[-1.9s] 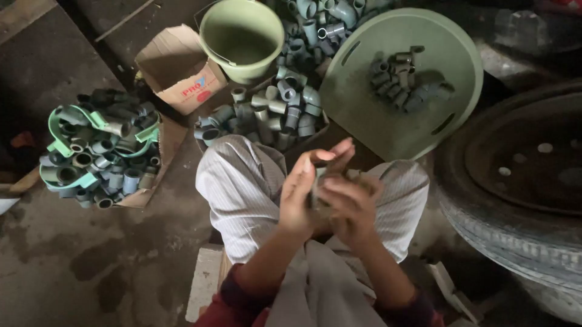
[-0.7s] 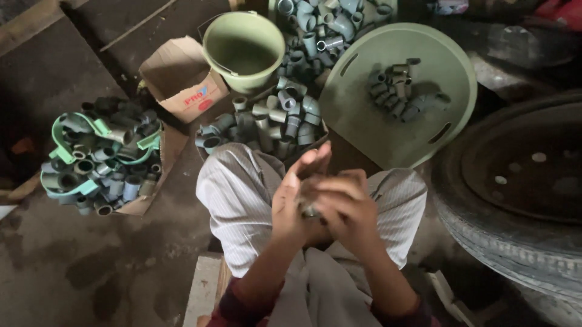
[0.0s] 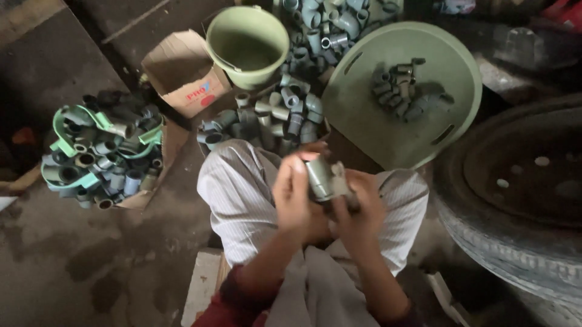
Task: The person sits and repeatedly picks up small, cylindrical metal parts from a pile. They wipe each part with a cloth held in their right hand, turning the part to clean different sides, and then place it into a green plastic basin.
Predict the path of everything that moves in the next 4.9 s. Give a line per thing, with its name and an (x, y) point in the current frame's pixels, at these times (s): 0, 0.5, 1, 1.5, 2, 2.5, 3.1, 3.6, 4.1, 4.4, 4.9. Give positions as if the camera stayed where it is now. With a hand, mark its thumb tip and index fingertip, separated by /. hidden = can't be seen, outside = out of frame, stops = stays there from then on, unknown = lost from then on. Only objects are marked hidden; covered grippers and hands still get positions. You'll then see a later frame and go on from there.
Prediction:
grey-beige cloth: (342, 184) (352, 175) (311, 194) (305, 177) (257, 147) (259, 148) (372, 129) (391, 129) (382, 147) (397, 184) (346, 185)
grey-green pipe coupling: (319, 178) (316, 183) (296, 176) (289, 160) (240, 131) (233, 136) hidden hidden hidden hidden hidden
grey-green ridged pipe coupling: hidden hidden hidden hidden hidden hidden hidden hidden (387, 101) (356, 159) (331, 203)
left hand: (297, 161)/(315, 156) (292, 173)/(305, 165) (269, 159)/(287, 160) (281, 163)/(275, 159) (229, 132)/(228, 134) (222, 135)/(220, 132) (364, 111)/(367, 109) (390, 120)/(394, 118) (387, 100)/(390, 92) (336, 138)/(360, 134) (288, 173)/(342, 166)
right hand: (333, 190)/(351, 178) (359, 180)/(350, 166) (308, 204)/(309, 191) (304, 164)/(311, 162) (244, 131)/(254, 131) (249, 135)/(252, 138) (372, 111)/(379, 113) (390, 120)/(397, 117) (390, 139)/(397, 132) (420, 178)/(416, 169) (354, 202)/(352, 195)

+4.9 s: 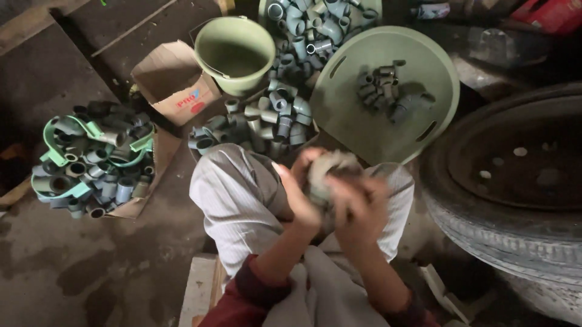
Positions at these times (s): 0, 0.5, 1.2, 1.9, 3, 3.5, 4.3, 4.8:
grey-beige cloth: (331, 173) (313, 176) (343, 175) (319, 187) (344, 169) (306, 167) (325, 194) (343, 174)
grey-green ridged pipe coupling: (318, 193) (309, 190) (320, 192) (304, 187) (312, 189) (301, 179) (307, 168) (338, 164)
left hand: (276, 165)/(327, 156) (270, 159)/(328, 155) (271, 171)/(337, 170) (271, 205)/(304, 128) (241, 179)/(306, 136) (253, 154)/(308, 147) (268, 161)/(312, 141) (304, 165)/(346, 144)
right hand: (340, 189)/(337, 182) (326, 194)/(314, 189) (365, 162)/(358, 148) (325, 204)/(314, 193) (376, 174)/(352, 157) (301, 223)/(291, 202) (347, 179)/(338, 158) (322, 221)/(326, 198)

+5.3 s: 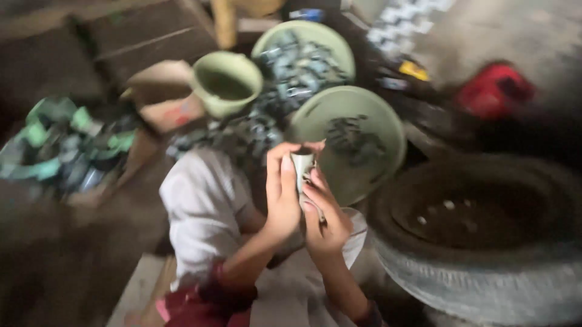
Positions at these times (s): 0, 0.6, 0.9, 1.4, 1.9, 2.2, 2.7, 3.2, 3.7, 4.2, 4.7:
grey-beige cloth: (312, 195) (307, 222) (249, 212) (275, 228) (278, 234) (264, 254) (259, 287) (226, 318) (258, 317) (293, 326) (292, 319)
grey-green ridged pipe coupling: (303, 173) (280, 202) (237, 179) (261, 184) (257, 206) (238, 229) (230, 280) (204, 301) (231, 303) outside (258, 325)
left hand: (291, 159)/(305, 148) (268, 193)/(281, 182) (222, 165)/(241, 160) (245, 169)/(262, 164) (239, 182)/(257, 182) (201, 205)/(243, 207) (191, 247)/(241, 258) (159, 273)/(212, 280) (186, 275)/(238, 278) (200, 323)/(269, 311) (195, 295)/(262, 291)
right hand: (308, 198)/(306, 185) (313, 216)/(311, 201) (247, 233)/(240, 221) (276, 230)/(281, 210) (281, 231)/(293, 211) (265, 253)/(268, 232) (259, 289)/(270, 265) (221, 320)/(226, 304) (260, 315)/(264, 297) outside/(295, 322) (281, 319)/(300, 292)

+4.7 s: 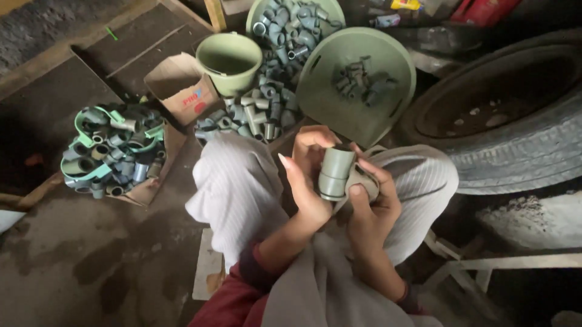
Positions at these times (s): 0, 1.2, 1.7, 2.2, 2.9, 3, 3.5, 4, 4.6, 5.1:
grey-beige cloth: (361, 182) (338, 184) (375, 151) (368, 147) (360, 97) (349, 98) (304, 25) (328, 47) (308, 43) (295, 61)
grey-green ridged pipe coupling: (336, 173) (315, 194) (337, 157) (333, 139) (326, 92) (316, 91) (291, 30) (312, 38) (299, 51) (254, 46)
left hand: (276, 161)/(330, 148) (251, 178)/(317, 180) (350, 164)/(335, 139) (305, 141)/(318, 127) (325, 115)/(304, 65) (305, 103)/(304, 72) (295, 50)/(281, 17) (320, 48)/(303, 31) (303, 58)/(291, 41) (246, 58)/(233, 45)
right hand: (352, 182)/(361, 160) (323, 203)/(329, 195) (373, 151)/(394, 139) (351, 145)/(375, 131) (346, 92)/(358, 61) (334, 94)/(345, 66) (306, 61)/(293, 41) (312, 58)/(311, 44) (303, 44)/(294, 29) (287, 26)/(277, 42)

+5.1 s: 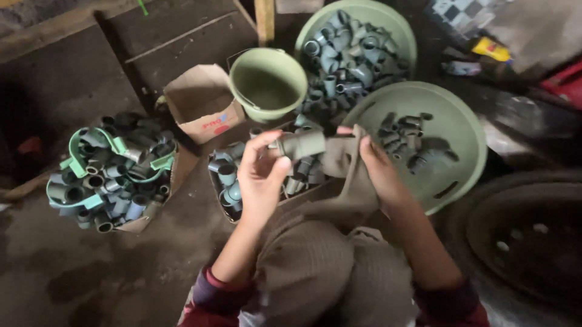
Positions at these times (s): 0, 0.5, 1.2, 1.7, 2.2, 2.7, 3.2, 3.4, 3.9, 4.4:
grey-beige cloth: (350, 173) (292, 168) (278, 189) (369, 159) (400, 133) (393, 129) (457, 184) (474, 206) (380, 228) (388, 232)
grey-green ridged pipe coupling: (301, 144) (244, 159) hidden hidden hidden hidden hidden hidden hidden hidden
blue-grey pipe reducer: hidden hidden hidden hidden (390, 129) (388, 114) (378, 159) (380, 182) (382, 193) (387, 221)
left hand: (287, 159)/(273, 135) (253, 155)/(242, 149) (263, 187)/(255, 176) (367, 163)/(372, 159) (381, 135)/(390, 124) (385, 115)/(383, 106) (379, 161)/(390, 133) (369, 165)/(399, 150) (362, 183)/(376, 178) (342, 252)/(396, 210)
right hand: (355, 131)/(333, 131) (282, 156)/(288, 150) (271, 182)/(277, 176) (375, 136)/(354, 145) (399, 129)/(404, 122) (394, 132)/(394, 114) (470, 175)/(479, 157) (484, 208)/(509, 176) (370, 235)/(364, 230) (365, 221)/(378, 225)

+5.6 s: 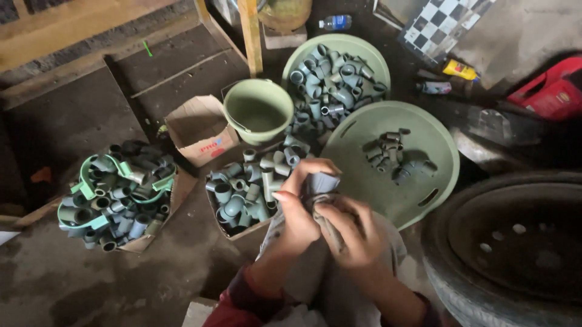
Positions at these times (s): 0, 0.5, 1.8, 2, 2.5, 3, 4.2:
grey-beige cloth: (327, 218) (346, 213) (376, 204) (371, 200) (356, 209) (356, 204) (341, 209)
blue-grey pipe reducer: (320, 186) (311, 180) (315, 181) (330, 194) (339, 205) (337, 196) (315, 184)
left hand: (277, 199)/(333, 176) (281, 154)/(310, 163) (334, 217)/(312, 147) (349, 236)/(339, 177) (317, 198)/(351, 162) (329, 172)/(341, 192) (295, 169)/(327, 168)
right hand: (323, 216)/(320, 207) (338, 207)/(335, 195) (390, 199)/(381, 198) (391, 216)/(383, 201) (348, 211)/(356, 189) (360, 195)/(371, 185) (335, 206)/(336, 192)

